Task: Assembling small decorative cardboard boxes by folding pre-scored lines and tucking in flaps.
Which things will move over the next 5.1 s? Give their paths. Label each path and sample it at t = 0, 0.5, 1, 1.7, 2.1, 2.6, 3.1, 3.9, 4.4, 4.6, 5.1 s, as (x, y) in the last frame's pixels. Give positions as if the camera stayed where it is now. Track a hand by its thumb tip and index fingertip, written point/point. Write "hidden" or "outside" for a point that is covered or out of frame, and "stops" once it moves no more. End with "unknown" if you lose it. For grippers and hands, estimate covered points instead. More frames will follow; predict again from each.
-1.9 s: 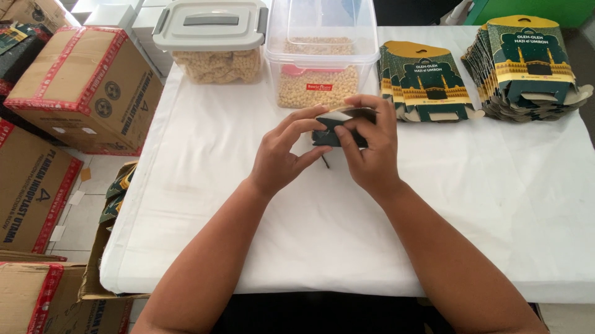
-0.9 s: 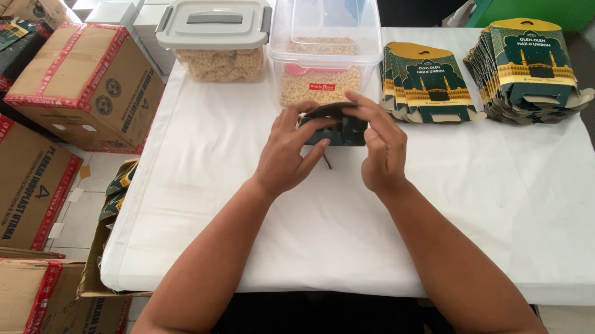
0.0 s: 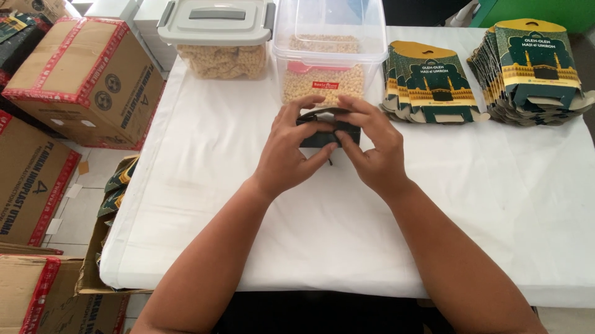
green and gold cardboard gift box: (329, 127) (316, 122) (331, 105) (322, 109) (324, 122) (328, 130) (344, 140) (340, 139) (343, 139) (337, 130) (330, 137)
left hand: (335, 144)/(333, 129) (325, 131)/(321, 127) (321, 129)/(309, 100) (302, 120)/(277, 92) (302, 121)/(299, 91) (334, 179)/(310, 94) (351, 182)/(339, 141) (343, 172)/(325, 134) (353, 175)/(331, 134) (349, 173)/(332, 125) (315, 148)/(317, 109)
right hand: (336, 130)/(336, 118) (330, 138)/(335, 111) (348, 121)/(358, 96) (336, 135)/(372, 103) (319, 155)/(337, 121) (334, 191)/(338, 130) (345, 151)/(361, 104) (343, 143)/(364, 97) (357, 135)/(366, 101) (337, 168)/(360, 103) (334, 155)/(357, 112)

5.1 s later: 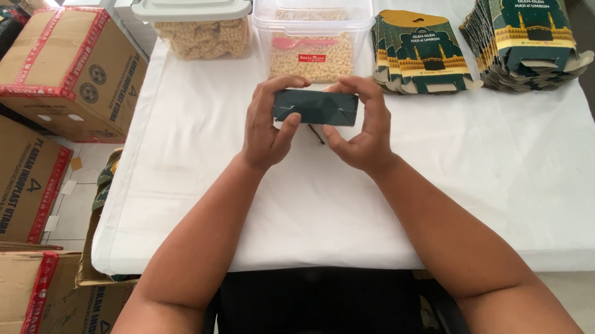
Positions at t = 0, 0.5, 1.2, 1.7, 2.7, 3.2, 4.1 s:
green and gold cardboard gift box: (315, 107) (321, 112) (322, 101) (333, 62) (313, 95) (298, 90) (312, 102)
left hand: (300, 118)/(300, 78) (309, 140)/(307, 96) (315, 114)/(303, 79) (290, 81)/(263, 62) (320, 118)/(292, 63) (317, 116)/(270, 46) (324, 131)/(289, 58)
right hand: (321, 127)/(342, 79) (317, 129)/(335, 96) (324, 117)/(351, 74) (336, 88)/(377, 51) (328, 99)/(352, 51) (332, 94)/(324, 79) (360, 117)/(353, 79)

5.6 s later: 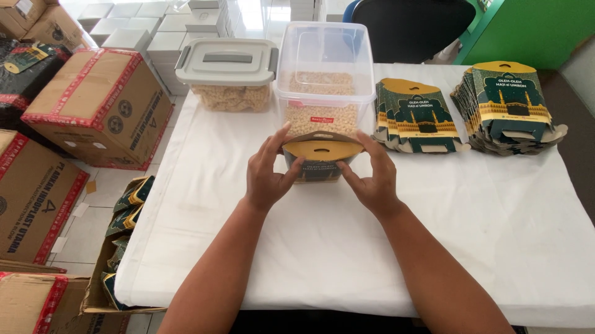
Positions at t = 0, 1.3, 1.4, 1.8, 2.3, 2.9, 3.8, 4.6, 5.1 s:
green and gold cardboard gift box: (321, 160) (321, 165) (321, 165) (322, 168) (299, 169) (77, 198) hidden hidden hidden
green and gold cardboard gift box: (512, 101) (512, 101) (512, 101) (512, 101) (512, 101) (512, 101) (512, 101) (459, 71) (317, 170)
left hand: (303, 155)/(294, 130) (304, 157)/(307, 159) (300, 158)/(309, 161) (292, 160)/(292, 119) (284, 190)/(272, 165) (62, 222)/(42, 211) (328, 178)/(329, 159) (323, 170)/(323, 149) (276, 144)/(301, 155)
right hand: (341, 162)/(357, 136) (347, 155)/(344, 154) (346, 155)/(348, 154) (352, 163)/(340, 136) (312, 194)/(317, 162) (315, 198)/(311, 176) (345, 153)/(349, 152) (478, 66)/(478, 78) (334, 161)/(343, 164)

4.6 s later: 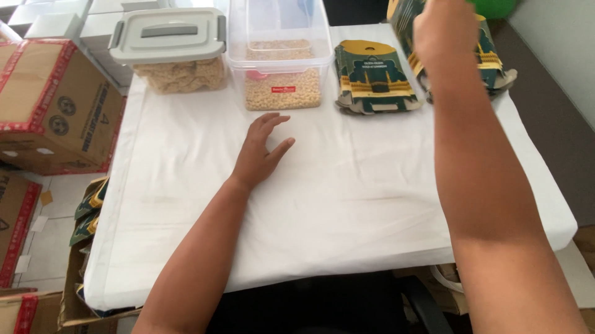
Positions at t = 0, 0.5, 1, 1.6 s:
green and gold cardboard gift box: (414, 23) (282, 140) (290, 110) (291, 113)
left hand: (291, 141)/(287, 119) (238, 119)/(266, 129) (277, 124)/(276, 119) (302, 150)/(273, 104)
right hand: (430, 16)/(432, 29) (299, 127)/(308, 130) (318, 123)/(318, 92) (308, 154)/(325, 92)

